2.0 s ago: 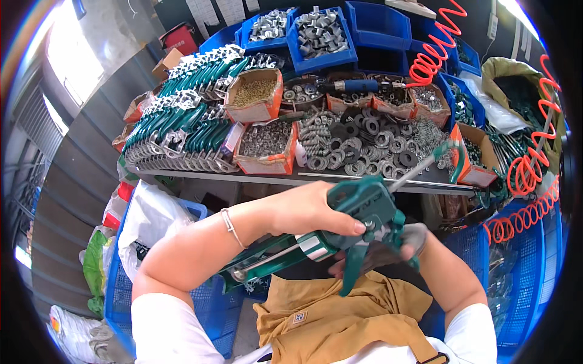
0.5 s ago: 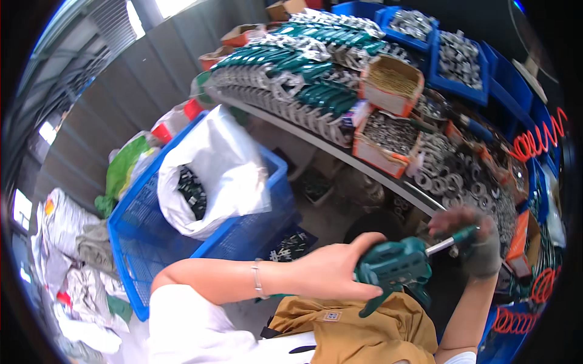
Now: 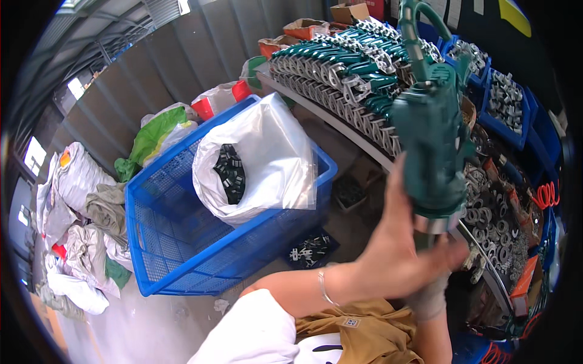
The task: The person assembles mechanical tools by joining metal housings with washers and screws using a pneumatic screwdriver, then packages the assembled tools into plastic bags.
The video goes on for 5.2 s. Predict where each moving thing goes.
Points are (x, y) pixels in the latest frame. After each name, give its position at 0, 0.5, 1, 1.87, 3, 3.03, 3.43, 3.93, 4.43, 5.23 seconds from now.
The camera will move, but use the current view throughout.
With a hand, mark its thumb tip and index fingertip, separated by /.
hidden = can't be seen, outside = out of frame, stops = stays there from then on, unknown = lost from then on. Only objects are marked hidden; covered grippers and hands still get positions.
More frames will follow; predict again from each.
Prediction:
green caulking gun: (434, 187) (389, 312) (407, 311) (486, 363) (486, 363) (470, 360) (398, 313) (433, 282) (381, 175) (404, 188)
clear plastic bag: (284, 155) (289, 157) (283, 143) (403, 169) (476, 114) (414, 106) (244, 48) (300, 142) (334, 133) (359, 150)
left hand: (455, 254)/(413, 160) (291, 137)/(286, 117) (282, 116)/(282, 111) (348, 184)/(365, 172) (345, 211)/(360, 186) (293, 189)/(292, 157) (250, 85)/(279, 49) (304, 129)/(340, 103) (352, 111)/(378, 87) (321, 190)/(314, 181)
right hand: (406, 270)/(443, 228) (431, 334)/(431, 315) (424, 323)/(427, 302) (342, 168)/(334, 159) (341, 353)/(338, 333) (324, 359)/(309, 340) (409, 347)/(433, 316) (424, 351)/(430, 316) (391, 252)/(367, 240) (429, 262)/(386, 244)

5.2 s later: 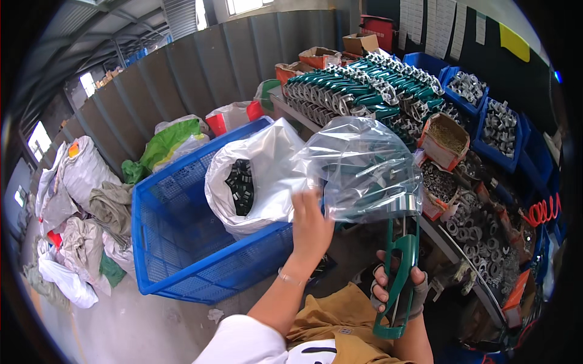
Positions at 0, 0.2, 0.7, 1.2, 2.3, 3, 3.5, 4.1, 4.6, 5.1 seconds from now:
green caulking gun: (399, 206) (378, 214) (395, 204) (382, 218) (529, 274) hidden hidden hidden hidden hidden
clear plastic bag: (360, 170) (349, 178) (355, 173) (364, 178) (503, 254) hidden hidden hidden hidden hidden
left hand: (325, 205)/(319, 195) (314, 239)/(307, 230) (340, 250)/(341, 239) (404, 229)/(405, 182) (426, 326)/(421, 326) unknown
right hand: (421, 268)/(382, 252) (397, 283)/(362, 263) (415, 275)/(376, 256) (381, 288)/(370, 281) (505, 337)/(516, 289) unknown

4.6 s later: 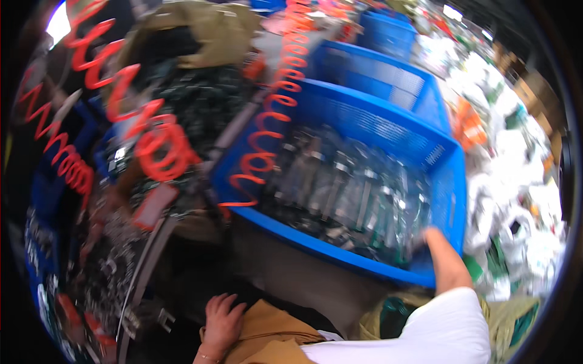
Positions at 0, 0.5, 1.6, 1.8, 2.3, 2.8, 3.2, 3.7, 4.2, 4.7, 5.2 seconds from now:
orange cardboard box of brass screws: (68, 322) (68, 322) (68, 322) (68, 322) (67, 317) (65, 309) (68, 317) stops
metal housing with green handles: hidden hidden (90, 359) (89, 360) (86, 357) (79, 349) hidden hidden (99, 349) (114, 310) (122, 313)
small metal bushing: hidden hidden hidden hidden hidden hidden hidden hidden hidden (97, 302) (116, 302)
left hand: (239, 315)/(243, 306) (211, 352)/(209, 336) (95, 354)/(87, 346) (97, 357)/(86, 346) (98, 357)/(88, 350) (82, 352)/(73, 344) unknown
right hand: (413, 245)/(411, 232) (219, 285)/(205, 283) (120, 343)/(112, 344) (81, 333)/(72, 329) (78, 313)/(70, 304) (74, 304)/(69, 295) (80, 316)/(73, 309) (94, 325)/(95, 321) (91, 232)/(94, 225) (107, 309)/(95, 303) (102, 276)/(112, 282)

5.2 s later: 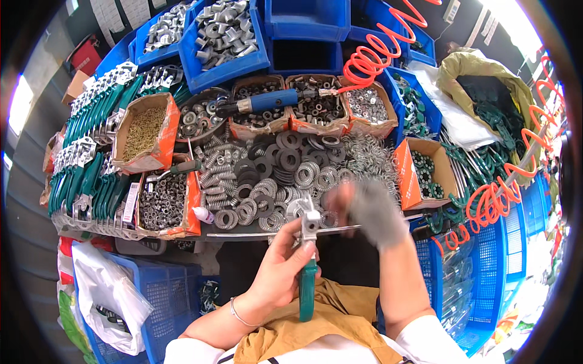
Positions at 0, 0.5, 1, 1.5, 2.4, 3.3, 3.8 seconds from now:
metal housing with green handles: (308, 244) (311, 240) (298, 238) (320, 240) (305, 240) (313, 250) (340, 298)
small metal bushing: (312, 226) (314, 229) (297, 217) hidden hidden hidden hidden
small metal spring: hidden (346, 133) (339, 201) (350, 243) hidden hidden hidden
left hand: (312, 246)/(308, 221) (311, 244)/(312, 221) (294, 234)/(293, 215) (327, 257)/(321, 236) (278, 241)/(308, 225) (328, 271)/(310, 239) (351, 321)/(362, 269)
right hand: (334, 190)/(333, 205) (347, 137)/(352, 136) (339, 214)/(347, 206) (333, 249)/(349, 240) (421, 103)/(420, 104) (358, 276)/(347, 274) (361, 297)/(356, 283)

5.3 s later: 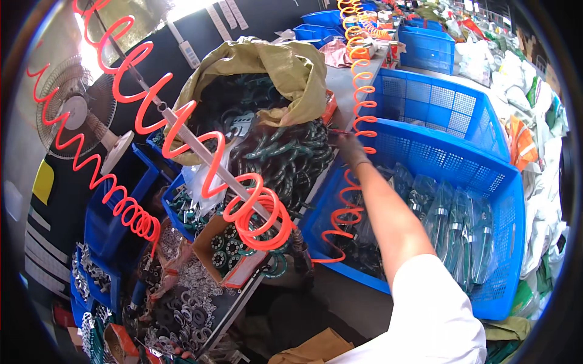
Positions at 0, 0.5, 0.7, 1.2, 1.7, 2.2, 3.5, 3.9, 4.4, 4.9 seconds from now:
metal housing with green handles: hidden (193, 343) (237, 325) (169, 359) outside outside (166, 362) (141, 363) (159, 355) (160, 361)
long metal rod with green hook: (339, 133) (420, 196) (358, 294) (254, 334) outside outside outside outside outside outside
dark metal washer: hidden hidden hidden hidden hidden hidden hidden (182, 362) (190, 356) (201, 353)
left hand: (159, 358)/(165, 353) (184, 352)/(181, 326) (233, 326)/(230, 305) outside/(164, 358) outside outside outside/(165, 361) outside/(137, 361) outside/(149, 352) outside
right hand: (339, 138)/(345, 137) (478, 216)/(479, 215) (437, 280)/(441, 276) (329, 324)/(322, 326) (260, 357)/(257, 358) (148, 298)/(151, 292) outside/(215, 363) outside/(181, 363) (196, 359)/(185, 356) (188, 353)/(191, 350)

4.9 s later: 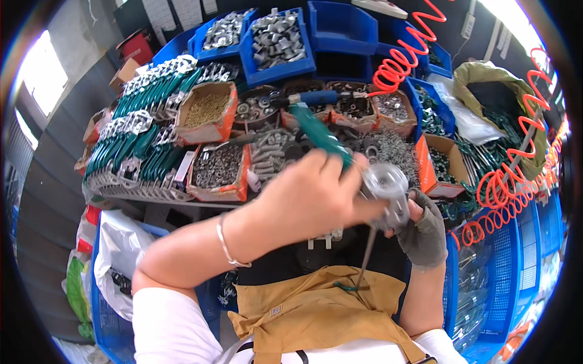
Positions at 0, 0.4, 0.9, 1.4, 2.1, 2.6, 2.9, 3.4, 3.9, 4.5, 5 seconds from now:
metal housing with green handles: (369, 182) (395, 188) (382, 188) (376, 195) (322, 252) (341, 238) (335, 243) (334, 246) (331, 245) (319, 240) (319, 240)
long metal rod with green hook: (367, 255) (378, 257) (384, 251) (378, 254) (340, 264) hidden hidden hidden hidden hidden hidden
dark metal washer: (404, 213) (425, 220) (410, 196) hidden hidden hidden hidden hidden hidden hidden hidden
left hand: (359, 198)/(371, 192) (378, 220)/(400, 194) (377, 215)/(389, 195) (366, 218)/(383, 195) (315, 304)/(350, 317) (345, 276)/(368, 263) (343, 284)/(362, 269) (344, 285)/(357, 271) (339, 279)/(349, 266) (214, 169)/(211, 166) (212, 150)/(214, 145)
right hand: (413, 204)/(407, 203) (439, 217)/(429, 214) (413, 213)/(415, 202) (415, 213)/(425, 180) (347, 244)/(334, 235) (343, 247)/(343, 240) (339, 255)/(337, 249) (334, 258)/(332, 254) (317, 155)/(310, 153) (276, 131)/(269, 124) (302, 150)/(290, 135)

